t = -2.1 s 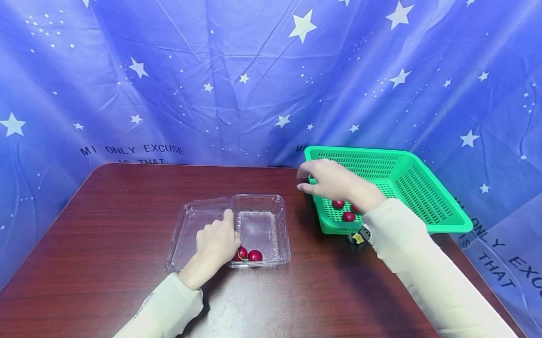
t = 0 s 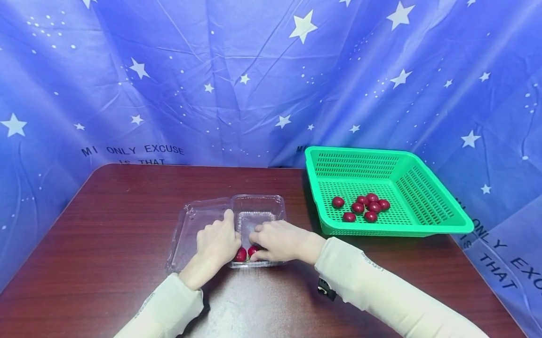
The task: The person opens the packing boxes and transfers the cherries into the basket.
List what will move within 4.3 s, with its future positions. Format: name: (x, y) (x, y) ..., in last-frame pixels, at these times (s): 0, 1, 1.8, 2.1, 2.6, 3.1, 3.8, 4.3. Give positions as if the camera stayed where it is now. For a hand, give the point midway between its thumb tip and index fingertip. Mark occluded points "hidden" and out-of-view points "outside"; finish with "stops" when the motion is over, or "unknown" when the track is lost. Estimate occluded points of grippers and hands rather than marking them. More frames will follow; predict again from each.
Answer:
dark red cherry: (254, 252) (255, 244) (259, 241) (262, 235) (265, 227) (268, 217) (288, 192) (303, 179)
right hand: (262, 255) (266, 244) (268, 242) (272, 238) (271, 230) (273, 221) (292, 198) (305, 183)

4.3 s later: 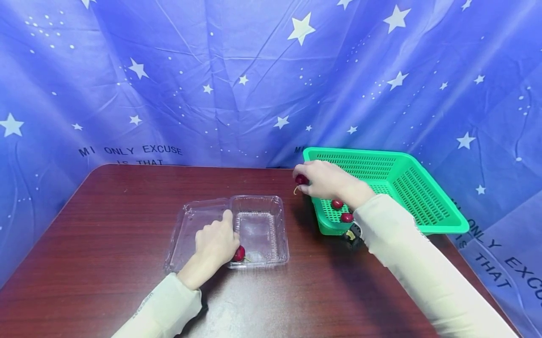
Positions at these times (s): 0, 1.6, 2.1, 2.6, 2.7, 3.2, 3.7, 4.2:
dark red cherry: (302, 179) (350, 182) (351, 186) (354, 190) (352, 190) (351, 192) (349, 193) (343, 198)
right hand: (303, 184) (353, 187) (355, 192) stops

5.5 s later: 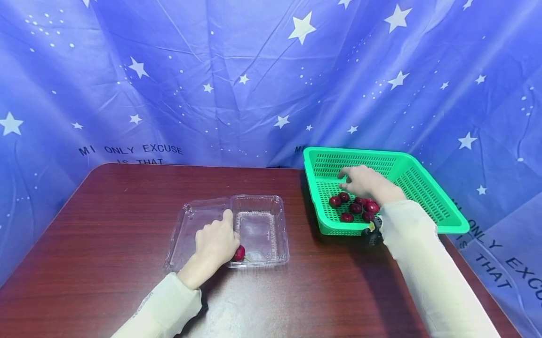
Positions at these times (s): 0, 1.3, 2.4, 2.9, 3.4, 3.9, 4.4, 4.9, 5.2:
dark red cherry: (240, 253) (240, 253) (240, 253) (240, 253) (239, 251) (240, 247) (242, 244) (246, 240) (245, 238)
right hand: (346, 183) (296, 182) (265, 221) (256, 239) (248, 248) (249, 246) (249, 248) (259, 245) (253, 239)

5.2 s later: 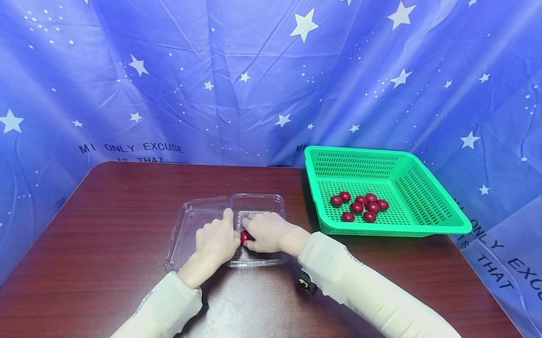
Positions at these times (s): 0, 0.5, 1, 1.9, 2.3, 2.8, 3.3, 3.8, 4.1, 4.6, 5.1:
dark red cherry: (246, 238) (245, 237) (249, 237) (250, 235) (254, 223) (257, 219) (268, 207) (284, 191) (296, 183) (316, 172) (332, 168)
right hand: (254, 238) (250, 239) (256, 239) (257, 238) (259, 227) (260, 223) (271, 211) (285, 194) (297, 184) (316, 173) (334, 170)

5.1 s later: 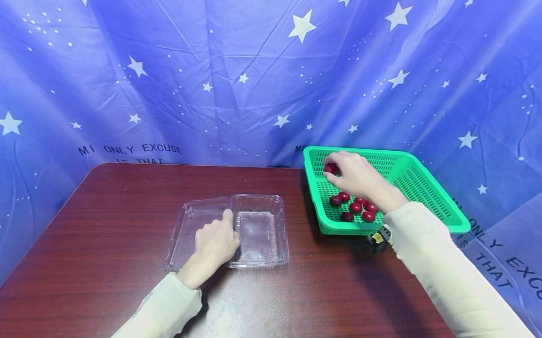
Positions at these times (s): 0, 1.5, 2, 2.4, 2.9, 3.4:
dark red cherry: (331, 168) (350, 187) (349, 194) (348, 196) (341, 207) (341, 207)
right hand: (333, 170) (351, 188) (350, 197) stops

